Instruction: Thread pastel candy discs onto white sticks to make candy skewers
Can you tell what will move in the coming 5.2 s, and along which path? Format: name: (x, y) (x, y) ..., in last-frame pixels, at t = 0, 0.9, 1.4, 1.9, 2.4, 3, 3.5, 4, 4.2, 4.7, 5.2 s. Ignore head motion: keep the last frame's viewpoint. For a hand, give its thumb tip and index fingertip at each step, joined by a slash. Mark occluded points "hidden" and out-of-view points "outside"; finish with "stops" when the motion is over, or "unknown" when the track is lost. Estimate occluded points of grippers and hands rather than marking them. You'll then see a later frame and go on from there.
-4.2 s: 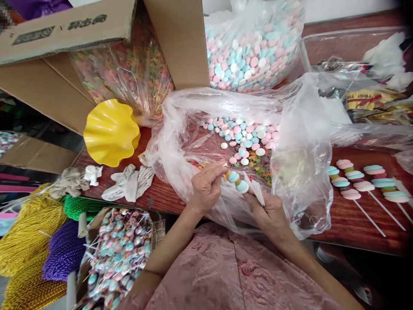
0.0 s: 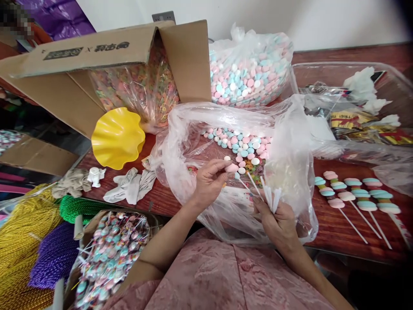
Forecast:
bunch of white sticks: (273, 200) (281, 192) (291, 193) (289, 194) (286, 195) (298, 199) (297, 202) (287, 201) (289, 202) (286, 202) (291, 205)
white stick for pink-based skewer: (247, 189) (258, 184) (264, 175) (265, 180) (266, 185) (273, 185) (269, 185) (261, 184) (263, 185) (260, 185) (265, 186)
pink candy disc: (231, 168) (251, 169) (273, 185) (271, 188) (271, 191) (278, 193) (274, 193) (266, 191) (269, 192) (266, 192) (270, 194)
left hand: (235, 174)/(234, 165) (257, 174)/(258, 165) (274, 188)/(281, 183) (240, 170)/(243, 171) (244, 178)/(242, 182) (238, 183)/(243, 177) (240, 186)/(241, 185) (236, 185)/(238, 187) (233, 184)/(238, 188) (236, 179)/(243, 183) (244, 189)/(248, 191)
right hand: (254, 199)/(249, 201) (260, 194)/(253, 190) (268, 193)/(262, 193) unknown

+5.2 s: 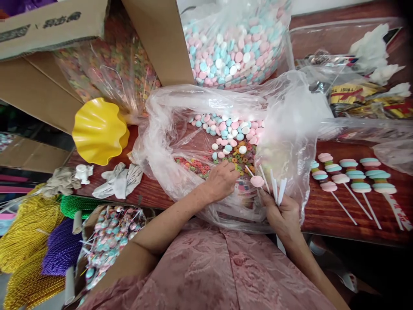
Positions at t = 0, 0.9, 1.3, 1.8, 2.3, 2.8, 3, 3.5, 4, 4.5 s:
bunch of white sticks: (277, 191) (257, 188) (250, 191) (271, 187) (286, 188) (288, 188) (275, 185) (275, 186) (263, 187) (246, 190)
white stick for pink-based skewer: (252, 174) (232, 175) (230, 175) (241, 171) (254, 170) (255, 169) (242, 169) (244, 171) (235, 173) (226, 171)
pink candy disc: (257, 182) (237, 180) (236, 181) (250, 181) (260, 181) (262, 181) (250, 180) (252, 181) (243, 181) (232, 181)
green gummy ring: hidden (219, 170) (224, 175) (245, 176) (257, 175) (257, 175) (245, 174) (247, 175) (238, 175) (228, 175)
pink and blue candy disc: hidden hidden hidden hidden hidden hidden hidden hidden (218, 156) (211, 161)
left hand: (232, 178)/(236, 179) (221, 170)/(220, 154) (232, 177)/(232, 179) (232, 172)/(232, 171) (225, 149)/(222, 154) (226, 141)/(223, 139) (234, 142)/(235, 140) (231, 150)/(233, 150) (224, 163)/(222, 153) (217, 166)/(212, 157)
right hand: (260, 193)/(255, 184) (242, 190)/(236, 191) (242, 193)/(234, 189) (250, 188)/(248, 194) (258, 189)/(255, 191) (260, 188)/(258, 195) (250, 186)/(252, 197) (253, 189)/(252, 197) (245, 189)/(248, 202) (236, 191)/(235, 197)

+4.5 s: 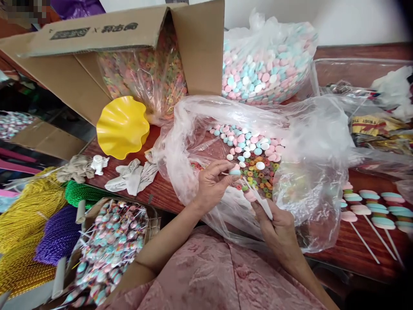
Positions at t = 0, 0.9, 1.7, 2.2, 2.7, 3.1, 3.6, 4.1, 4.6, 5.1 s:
bunch of white sticks: (265, 207) (264, 200) (306, 197) (289, 206) (271, 209) (267, 211) (266, 211) (270, 211) (298, 208) (302, 212)
white stick for pink-based skewer: (245, 183) (239, 181) (274, 180) (263, 185) (248, 188) (246, 189) (246, 188) (253, 194) (269, 187) (273, 189)
pink candy disc: (250, 195) (246, 190) (279, 191) (271, 197) (257, 199) (254, 198) (253, 199) (258, 201) (276, 198) (279, 199)
green gummy ring: (246, 188) (241, 183) (276, 186) (267, 192) (253, 194) (250, 194) (250, 194) (261, 194) (272, 193) (275, 195)
pink and blue candy disc: (235, 171) (234, 172) (274, 180) (263, 185) (248, 188) (246, 189) (246, 188) (254, 195) (270, 187) (272, 190)
orange-green gummy ring: hidden hidden hidden (246, 181) (237, 177) (236, 178) (241, 182) (254, 189) (266, 182) (269, 184)
left hand: (241, 178)/(237, 168) (238, 178)/(240, 165) (239, 173)/(242, 175) (248, 180)/(248, 181) (245, 182)/(241, 179) (242, 180)/(239, 178) (246, 182)/(243, 181) (260, 195)/(253, 193) (240, 157)/(240, 160) (239, 159)/(241, 162)
right hand: (255, 206)/(252, 212) (249, 201)/(245, 208) (278, 197)/(282, 214) (272, 206)/(270, 212) (263, 210)/(256, 211) (261, 212)/(253, 208) (259, 212)/(250, 206) (264, 212)/(257, 211) (277, 205)/(278, 217) (278, 207)/(278, 217)

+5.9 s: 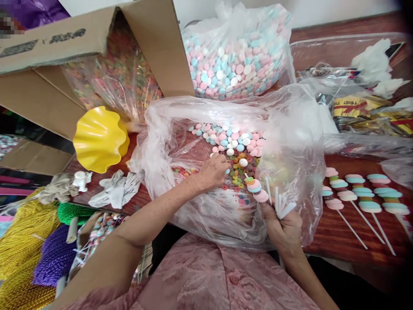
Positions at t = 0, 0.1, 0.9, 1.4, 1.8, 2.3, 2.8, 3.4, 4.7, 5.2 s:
bunch of white sticks: (283, 206) (281, 205) (267, 212) (259, 215) (256, 214) (250, 212) (257, 206) (253, 205) (329, 210) (252, 203)
white stick for pink-based skewer: (254, 185) (253, 185) (243, 190) (238, 192) (238, 192) (235, 191) (234, 186) (234, 186) (373, 194) (373, 194)
pink candy disc: (261, 196) (260, 196) (250, 200) (245, 203) (243, 202) (241, 201) (238, 197) (239, 196) hidden (381, 207)
green gummy ring: (257, 191) (256, 191) (244, 196) (240, 199) (238, 198) (235, 197) (233, 192) (235, 192) hidden hidden
pink and blue candy disc: (254, 186) (252, 185) (241, 190) (236, 193) (235, 193) (233, 191) (232, 186) (232, 187) hidden (373, 194)
orange-green gummy ring: (250, 181) (248, 180) (235, 185) (230, 188) (229, 188) (227, 187) (227, 182) hidden hidden hidden
blue and white candy disc: (227, 171) (228, 169) (223, 174) (223, 176) (221, 176) (224, 178) (228, 174) hidden hidden (362, 180)
left hand: (224, 171)/(229, 169) (225, 172)/(227, 170) (226, 184)/(224, 168) (223, 182)/(221, 169) (221, 185)/(217, 169) (221, 186)/(220, 173) (220, 180)/(224, 175) (225, 179)/(231, 173) (209, 161)/(209, 167) (211, 157)/(211, 158)
right hand: (261, 204)/(260, 212) (259, 204)/(258, 211) (251, 210)/(249, 215) (253, 215)/(242, 209) (249, 214)/(240, 211) (243, 212)/(238, 215) (234, 206)/(239, 222) (239, 205)/(236, 213) (260, 200)/(252, 194) (240, 206)/(235, 210)

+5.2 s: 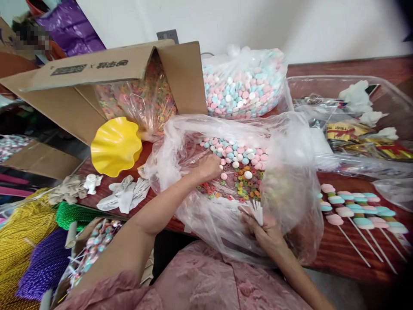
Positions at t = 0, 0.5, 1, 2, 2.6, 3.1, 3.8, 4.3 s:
bunch of white sticks: (257, 213) (268, 206) (252, 207) (250, 213) (257, 211) (287, 205) (260, 223) (260, 222)
white stick: hidden (243, 193) (237, 193) (234, 197) (233, 190) (261, 188) (238, 200) (240, 201)
pink and white candy disc: hidden hidden (224, 182) (223, 181) (243, 208) (264, 199) (246, 209) (247, 210)
left hand: (218, 168)/(218, 169) (221, 165)/(226, 162) (229, 188)/(231, 178) (223, 190)/(232, 186) (237, 212)/(248, 208) (237, 194)/(237, 196) (233, 193)/(227, 185) (236, 199)/(231, 193)
right hand: (246, 215)/(241, 220) (249, 209)/(240, 205) (250, 210)/(237, 199) (248, 218)/(237, 208) (238, 215)/(237, 224) (261, 206)/(257, 212) (252, 223)/(244, 224) (255, 225)/(243, 219)

